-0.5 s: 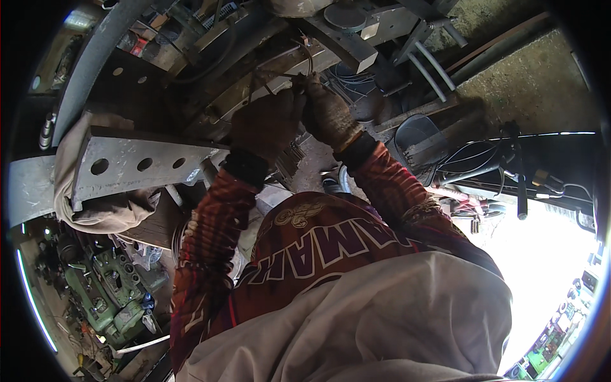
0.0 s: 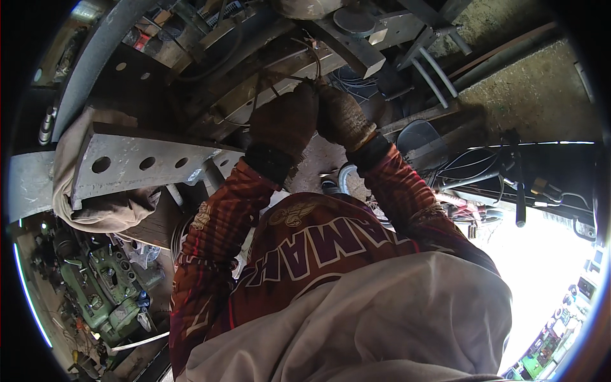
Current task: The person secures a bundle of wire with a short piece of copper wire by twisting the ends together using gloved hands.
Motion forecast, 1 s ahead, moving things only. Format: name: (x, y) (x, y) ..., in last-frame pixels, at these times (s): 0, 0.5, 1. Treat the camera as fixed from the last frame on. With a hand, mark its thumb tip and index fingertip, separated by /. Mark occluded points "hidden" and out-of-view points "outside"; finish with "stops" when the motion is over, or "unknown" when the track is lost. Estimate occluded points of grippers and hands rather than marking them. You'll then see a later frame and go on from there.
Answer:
left hand: (315, 97)/(300, 101) (300, 105)/(293, 105) (314, 94)/(302, 99)

